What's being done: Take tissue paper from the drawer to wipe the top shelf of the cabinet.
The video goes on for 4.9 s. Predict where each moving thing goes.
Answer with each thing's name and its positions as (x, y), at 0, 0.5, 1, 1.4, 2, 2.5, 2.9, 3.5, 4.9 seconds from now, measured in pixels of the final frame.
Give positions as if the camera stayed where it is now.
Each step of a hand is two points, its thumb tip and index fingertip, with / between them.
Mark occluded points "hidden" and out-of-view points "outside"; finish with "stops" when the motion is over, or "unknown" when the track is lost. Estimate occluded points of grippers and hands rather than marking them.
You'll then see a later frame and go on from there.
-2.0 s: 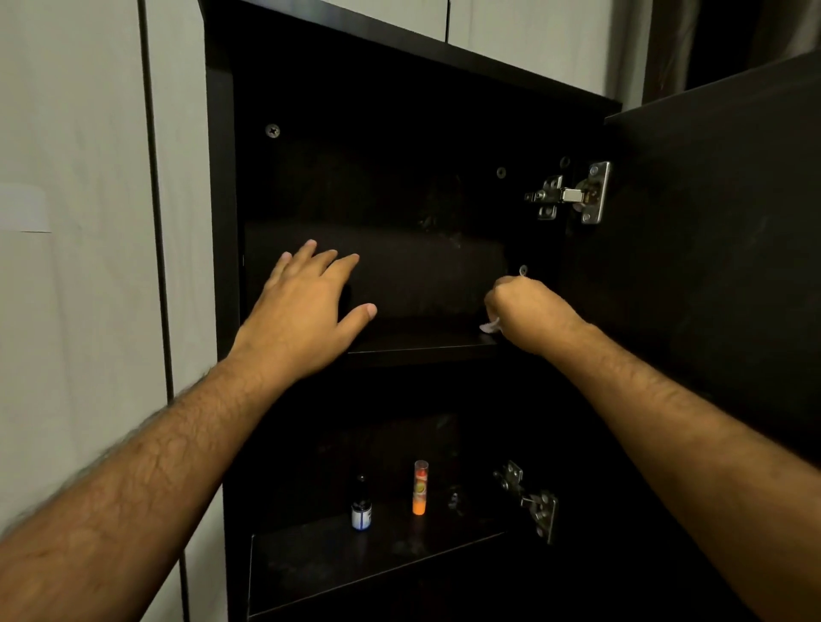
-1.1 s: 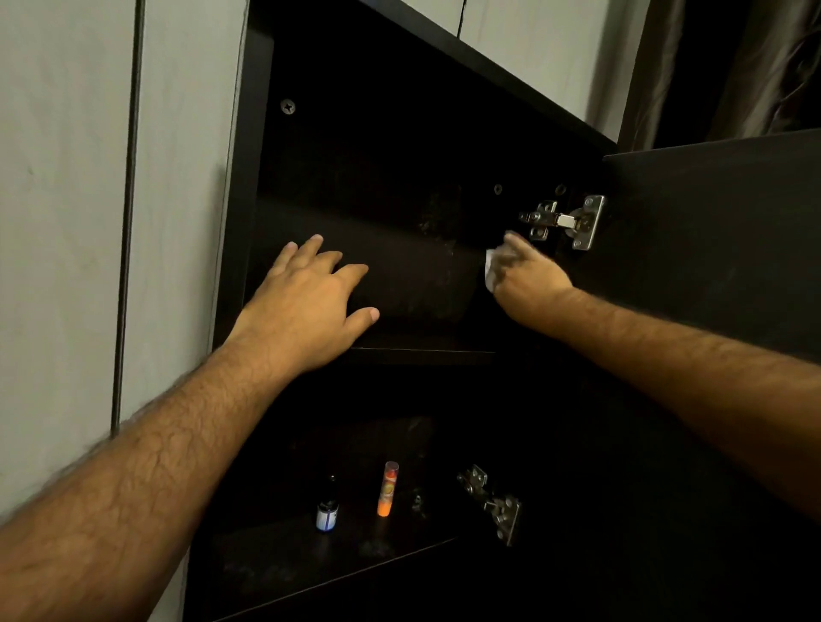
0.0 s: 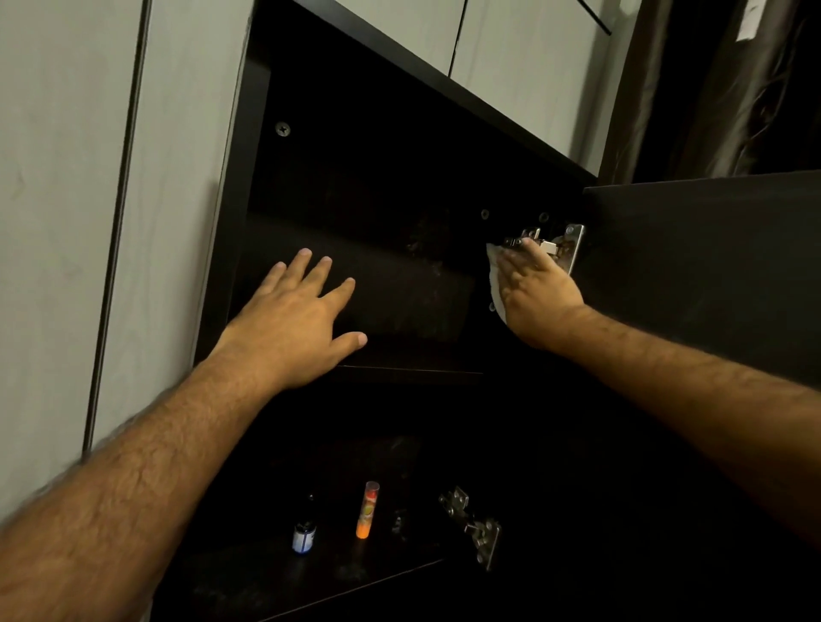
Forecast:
white tissue paper: (495, 273) (481, 255) (515, 206) (501, 213) (513, 245) (469, 348) (466, 349) (467, 204) (450, 261)
right hand: (503, 304)/(497, 268) (485, 257)/(486, 251) (484, 254)/(519, 235) (489, 256)/(498, 257) (474, 274)/(474, 281) (477, 345)/(486, 354) (473, 353)/(475, 355) (478, 224)/(474, 220) (469, 273)/(460, 257)

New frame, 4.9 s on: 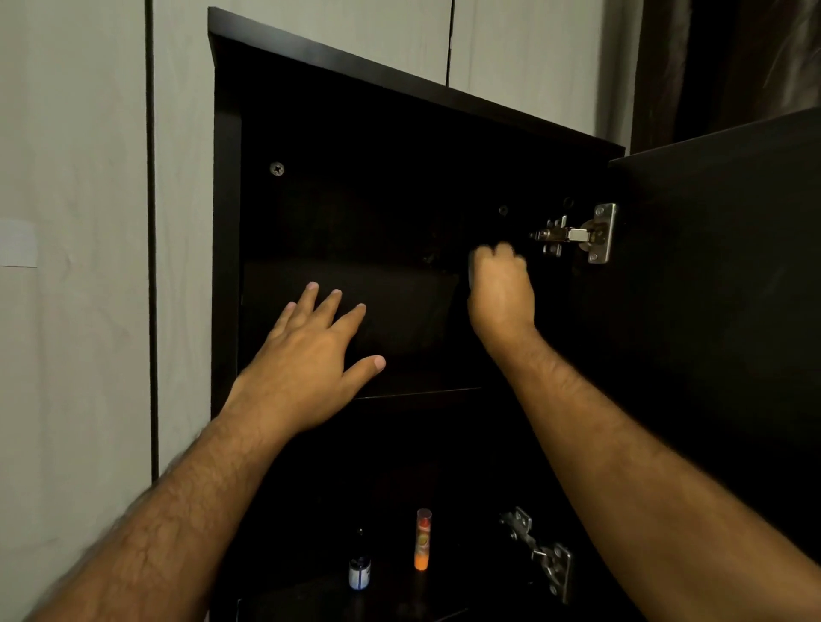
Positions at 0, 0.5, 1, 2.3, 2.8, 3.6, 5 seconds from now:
white tissue paper: (472, 267) (492, 283) (478, 286) (440, 262) (458, 260) (462, 182) (415, 182)
right hand: (494, 276)/(482, 261) (517, 272)/(505, 267) (487, 280)/(489, 274) (461, 260)/(449, 250) (477, 251)/(466, 252) (465, 230)/(454, 181) (439, 209)/(418, 160)

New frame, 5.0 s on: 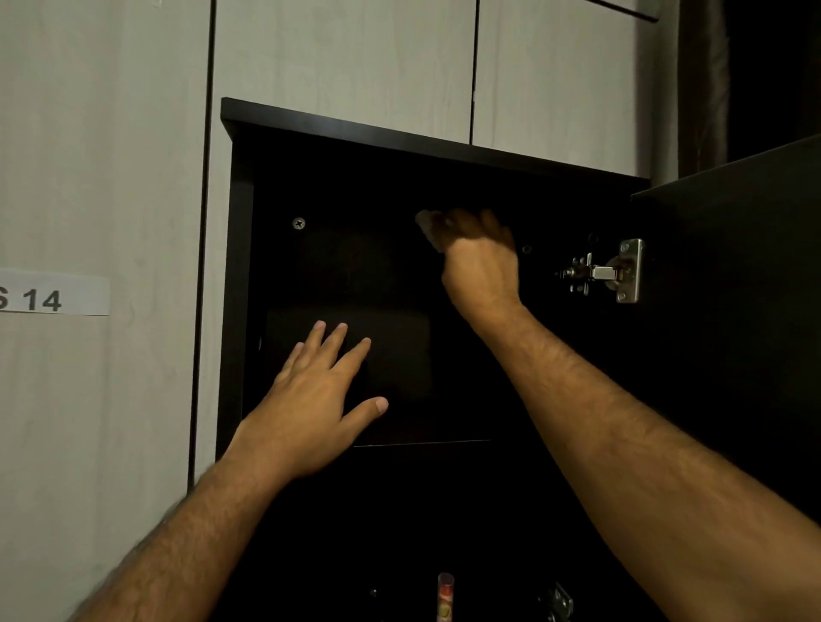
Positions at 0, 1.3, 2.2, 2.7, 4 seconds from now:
white tissue paper: (431, 227) (436, 291) (421, 343) (390, 361) (399, 265)
left hand: (386, 390)/(370, 322) (298, 329)/(269, 238) (256, 344)/(274, 255) (277, 303)/(268, 206) (274, 289)/(246, 192)
right hand: (456, 252)/(433, 207) (448, 293)/(444, 290) (434, 349)/(423, 346) (400, 366)/(392, 365) (410, 275)/(403, 261)

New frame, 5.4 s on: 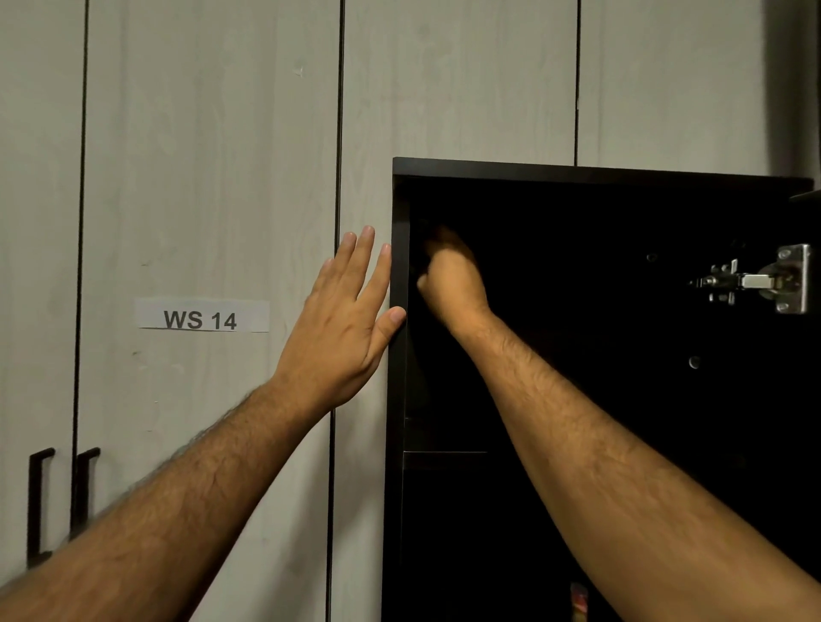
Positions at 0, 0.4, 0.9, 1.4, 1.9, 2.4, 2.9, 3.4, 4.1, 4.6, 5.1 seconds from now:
white tissue paper: hidden (415, 377) (418, 334) (475, 294) (520, 293) (461, 404) (407, 402) (414, 430) (413, 288) (408, 375) (411, 379)
left hand: (398, 304)/(382, 242) (398, 303)/(380, 243) (396, 304)/(380, 244) (396, 303)/(381, 245) (396, 306)/(381, 249) (395, 312)/(377, 259) (383, 342)/(372, 289) (388, 347)/(376, 290) (383, 332)/(373, 268) (383, 331)/(372, 269) (376, 328)/(365, 266)
right hand: (423, 267)/(423, 254) (415, 380)/(413, 375) (429, 334)/(418, 324) (492, 297)/(482, 288) (533, 291)/(524, 284) (479, 399)/(464, 403) (412, 383)/(410, 389) (419, 438)/(410, 416) (424, 289)/(408, 275) (409, 378)/(408, 366) (413, 386)/(414, 374)

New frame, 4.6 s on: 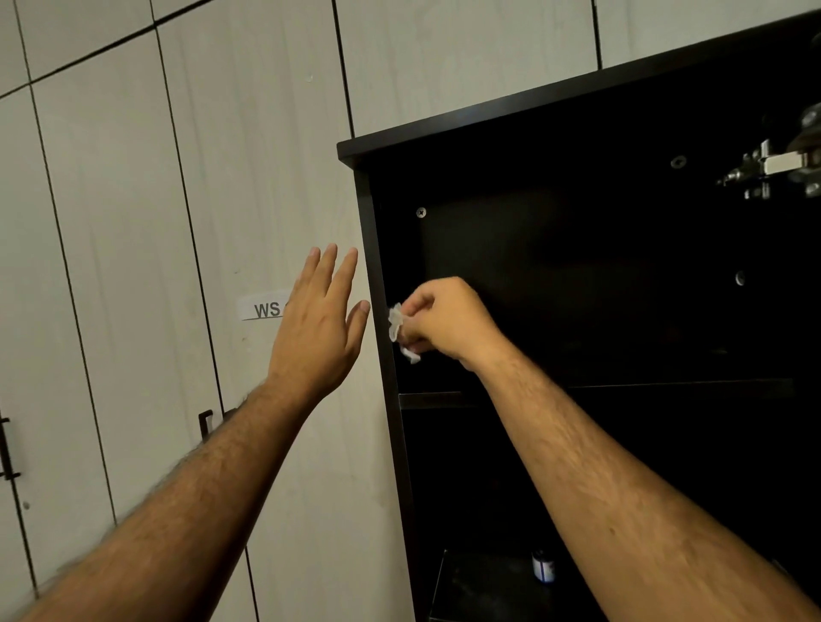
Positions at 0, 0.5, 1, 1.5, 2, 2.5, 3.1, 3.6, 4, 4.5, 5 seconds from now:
white tissue paper: (402, 331) (400, 334) (409, 336) (407, 289) (390, 213) (383, 192) (406, 265) (465, 264) (391, 245) (386, 385) (452, 396)
left hand: (365, 296)/(348, 245) (361, 294)/(343, 243) (361, 291)/(342, 241) (370, 289)/(344, 230) (369, 282)/(344, 221) (372, 286)/(348, 225) (363, 283)/(338, 221) (383, 280)/(359, 221) (343, 294)/(324, 238) (354, 317)/(336, 264) (386, 331)/(366, 276)
right hand: (405, 334)/(399, 323) (404, 340)/(400, 329) (418, 320)/(412, 324) (414, 282)/(405, 278) (392, 205)/(387, 191) (402, 192)/(380, 173) (416, 266)/(412, 269) (481, 267)/(461, 257) (395, 253)/(391, 249) (390, 392)/(396, 387) (460, 412)/(461, 399)

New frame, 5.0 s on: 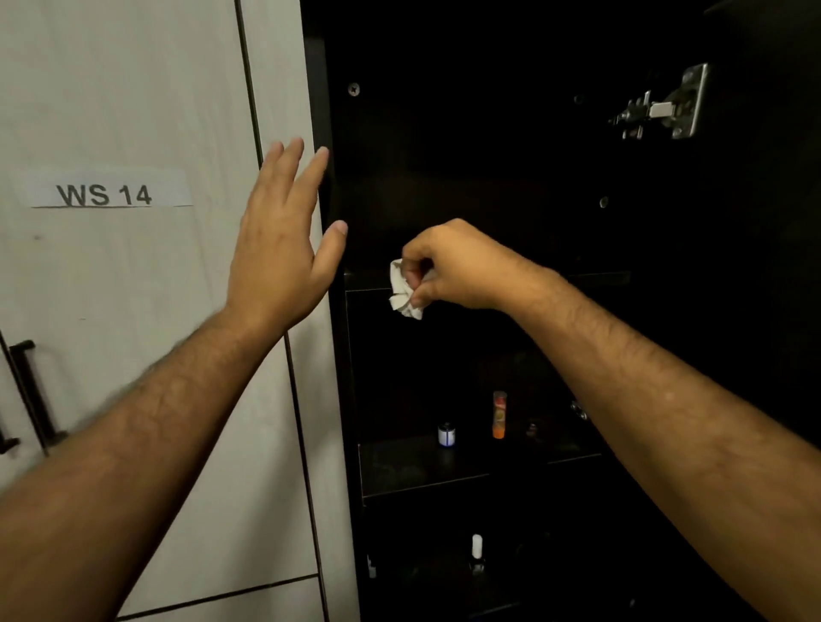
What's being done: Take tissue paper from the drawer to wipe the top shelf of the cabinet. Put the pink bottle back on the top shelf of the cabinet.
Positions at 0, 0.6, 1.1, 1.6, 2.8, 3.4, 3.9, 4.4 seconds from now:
white tissue paper: (404, 290) (601, 278) (545, 366) (486, 459) outside outside outside outside
left hand: (340, 216)/(315, 145) (452, 214)/(435, 144) (482, 272)/(469, 205) (458, 471)/(443, 417) outside outside outside outside
right hand: (410, 305)/(415, 291) (602, 292)/(603, 272) (612, 265)/(609, 266) (485, 461)/(484, 460) outside outside outside outside

